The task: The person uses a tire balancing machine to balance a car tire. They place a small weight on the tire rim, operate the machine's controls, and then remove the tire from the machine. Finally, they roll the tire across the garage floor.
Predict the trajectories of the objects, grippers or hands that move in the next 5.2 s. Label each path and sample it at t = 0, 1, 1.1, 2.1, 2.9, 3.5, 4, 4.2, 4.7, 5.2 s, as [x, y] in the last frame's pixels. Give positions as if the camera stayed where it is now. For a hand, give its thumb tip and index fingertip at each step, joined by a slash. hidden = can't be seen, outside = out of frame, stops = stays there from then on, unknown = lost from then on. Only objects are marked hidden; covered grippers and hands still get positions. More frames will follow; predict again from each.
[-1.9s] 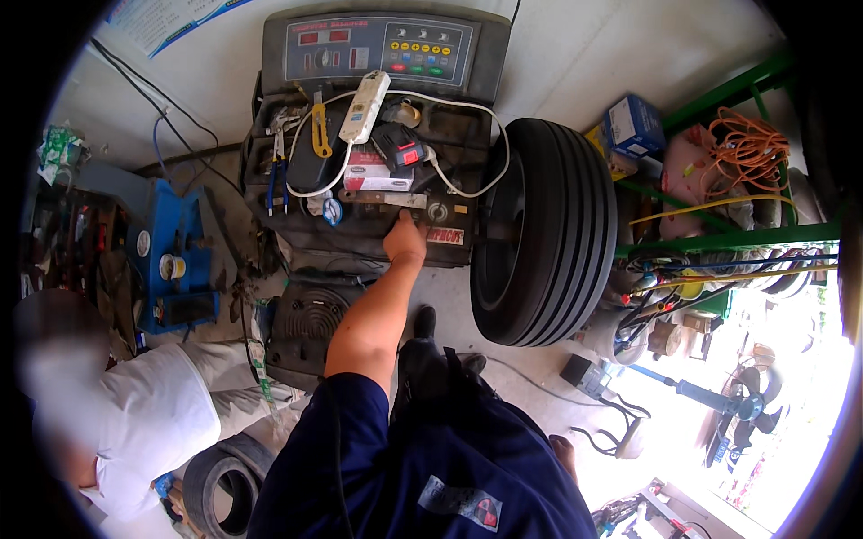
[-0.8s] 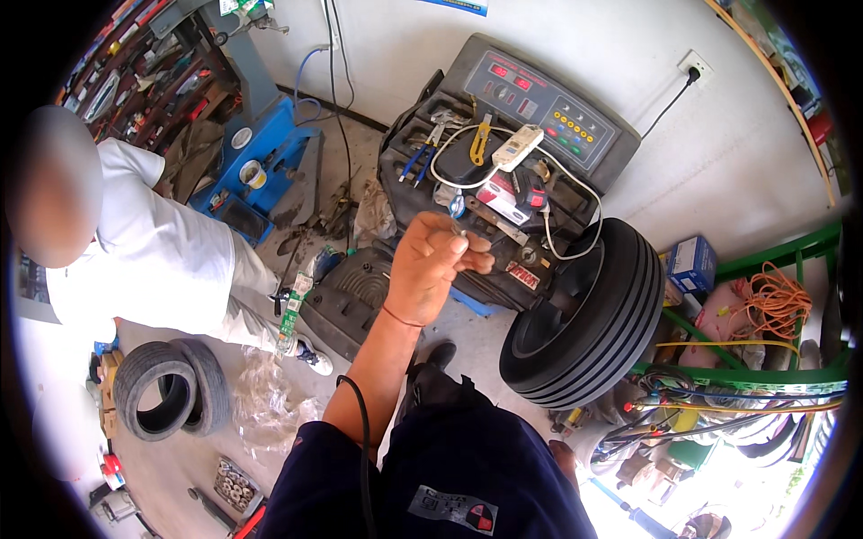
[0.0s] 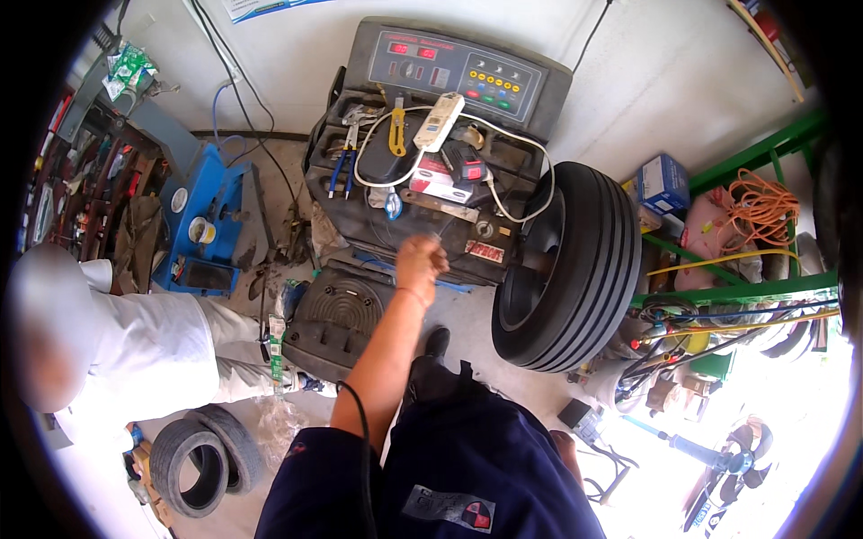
car wheel with black tire and alloy rim: [566, 267] [566, 267] [566, 267] [566, 267] [563, 273] [560, 269] [567, 266] [567, 260] [581, 262] [597, 252]
left hand: [439, 241]/[436, 240] [459, 322]/[456, 321] [454, 319]/[452, 321] [476, 322]/[469, 311] [534, 363]/[520, 342] [457, 263]/[440, 250] [520, 269]/[511, 251] [582, 285]/[564, 257] [575, 272]/[556, 244] [584, 248]/[559, 227]
right hand: [551, 435]/[549, 430] [550, 427]/[548, 420] [553, 420]/[551, 414] [579, 378]/[596, 363] [584, 378]/[598, 357] [596, 359]/[610, 334] [598, 342]/[617, 317] [604, 329]/[624, 304] [601, 318]/[601, 312] [589, 312]/[582, 314]

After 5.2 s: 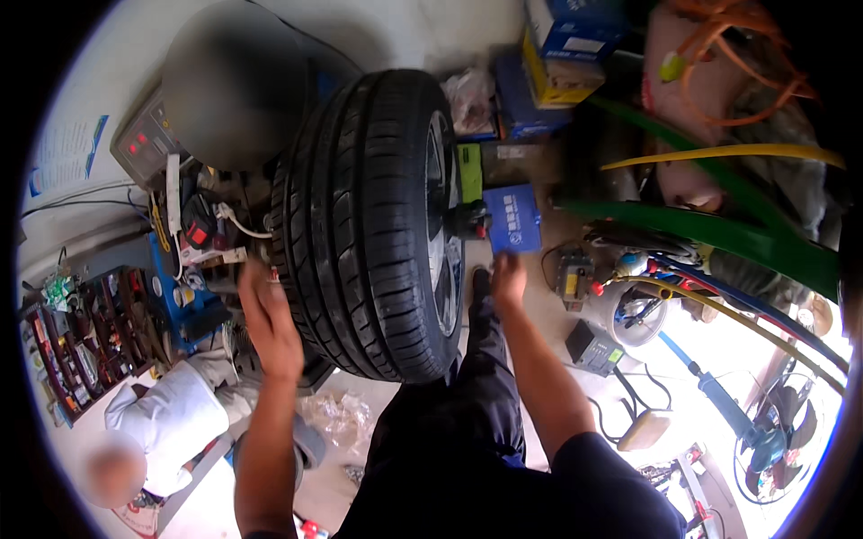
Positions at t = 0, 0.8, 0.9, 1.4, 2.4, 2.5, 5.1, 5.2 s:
car wheel with black tire and alloy rim: [367, 226] [376, 216] [341, 235] [359, 223] [372, 182] [369, 182] hidden hidden
black and red quick-release wing nut: [471, 220] [482, 211] [440, 225] [460, 222] [454, 226] [451, 227] hidden hidden
left hand: [273, 286]/[252, 262] [291, 166]/[268, 138] [304, 205]/[283, 163] [316, 266]/[288, 219] [293, 192]/[281, 156] [293, 194]/[280, 159] unknown
right hand: [494, 251]/[489, 254] [472, 242]/[466, 246] [470, 242]/[459, 248] [484, 237]/[473, 242] [457, 254]/[472, 248] [454, 257]/[467, 253] [494, 250]/[503, 232] [470, 239]/[478, 212]

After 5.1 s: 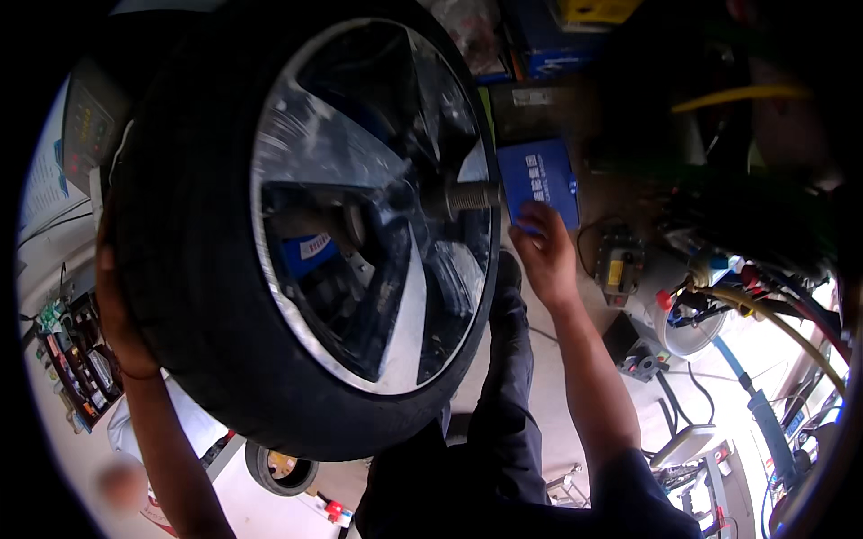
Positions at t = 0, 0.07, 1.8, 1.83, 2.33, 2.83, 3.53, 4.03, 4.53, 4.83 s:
car wheel with black tire and alloy rim: hidden hidden [317, 227] [317, 226] [290, 231] [313, 233] [467, 248] [490, 333] [453, 386] [443, 379]
right hand: [524, 239]/[538, 211] [484, 223]/[496, 177] [568, 346]/[561, 333] [546, 342]/[536, 328] [374, 240]/[383, 244] [415, 258]/[404, 265] [547, 333]/[504, 314] [548, 369]/[511, 349] [505, 417]/[477, 378] [498, 413]/[476, 386]

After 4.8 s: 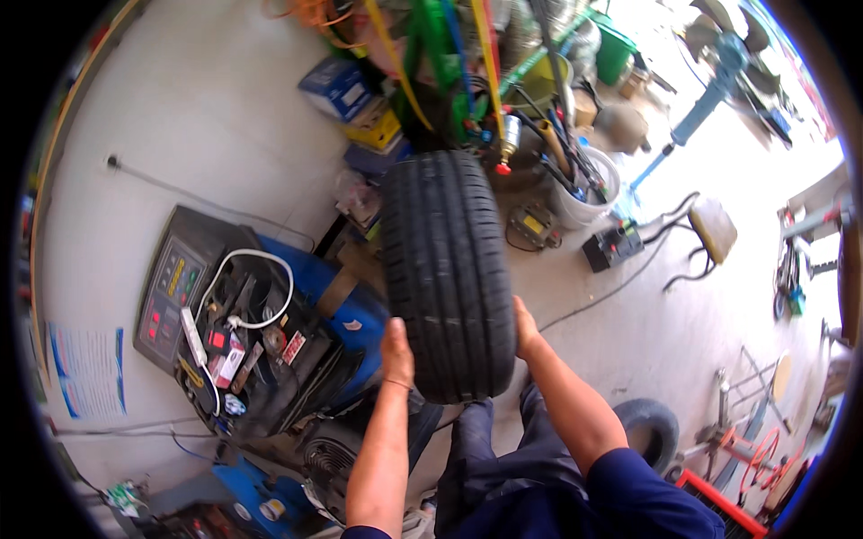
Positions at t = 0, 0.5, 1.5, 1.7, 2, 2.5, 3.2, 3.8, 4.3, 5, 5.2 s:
car wheel with black tire and alloy rim: [448, 276] [499, 292] [624, 386] [628, 380] [627, 385] [627, 390] [627, 375] [680, 394] [675, 410] [672, 394] [668, 389]
round wheel center cap: [274, 334] [274, 334] hidden hidden hidden hidden hidden [657, 414] [615, 387] [623, 372] [617, 370]
left hand: [395, 319]/[407, 314] [478, 344]/[457, 314] [640, 397]/[646, 364] [658, 384]/[660, 352] [669, 380]/[668, 353] [274, 297]/[270, 304] [281, 279]/[272, 274] [671, 417]/[685, 415] [685, 398]/[687, 396] [694, 371]/[694, 369] [688, 369]/[687, 365]
right hand: [512, 293]/[490, 297] [534, 346]/[519, 337] [653, 430]/[640, 427] [670, 408]/[653, 417] [675, 394]/[672, 403] [698, 395]/[694, 399] [686, 381]/[691, 392] [683, 428]/[679, 419] [632, 397]/[623, 401] [628, 384]/[628, 382] [625, 381]/[623, 378]

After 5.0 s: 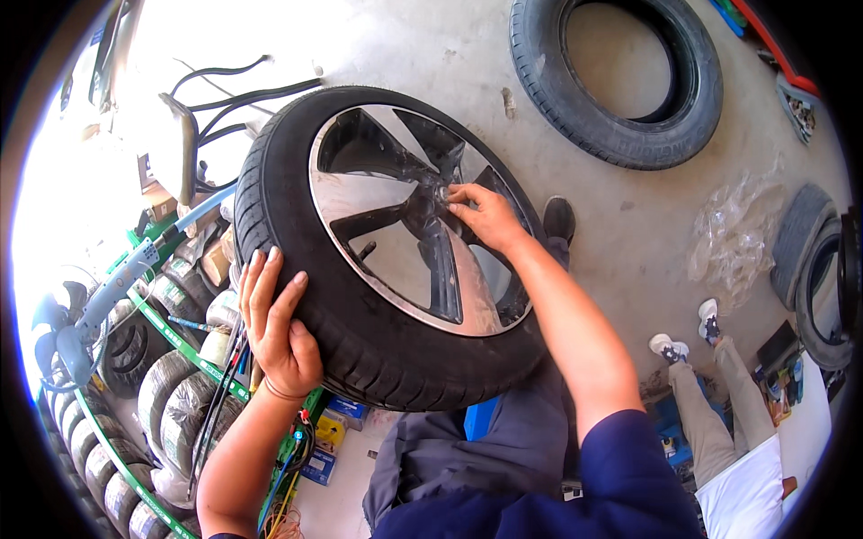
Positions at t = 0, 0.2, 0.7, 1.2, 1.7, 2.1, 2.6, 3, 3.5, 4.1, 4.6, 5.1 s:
car wheel with black tire and alloy rim: [394, 248] [394, 251] [379, 258] [371, 252] [325, 241] [337, 128] [207, 38] [156, 18] [135, 11] [106, 69] [96, 120] [88, 162]
round wheel center cap: [444, 197] [444, 209] [444, 222] [447, 224] hidden hidden hidden hidden hidden hidden hidden hidden
left hand: [295, 322]/[299, 278] [303, 344]/[304, 306] [314, 370]/[309, 335] [313, 370]/[313, 337] [292, 249]/[287, 200] [364, 311]/[324, 283] [160, 61]/[168, 81] [157, 63]/[155, 89] [124, 44]/[132, 52] [101, 103]/[116, 104] [93, 153]/[103, 155] [91, 177]/[98, 184]
right hand: [454, 209]/[454, 200] [452, 209]/[451, 204] [442, 225]/[448, 218] [427, 168]/[441, 151] [465, 400]/[500, 320] [430, 187]/[497, 128] outside unknown

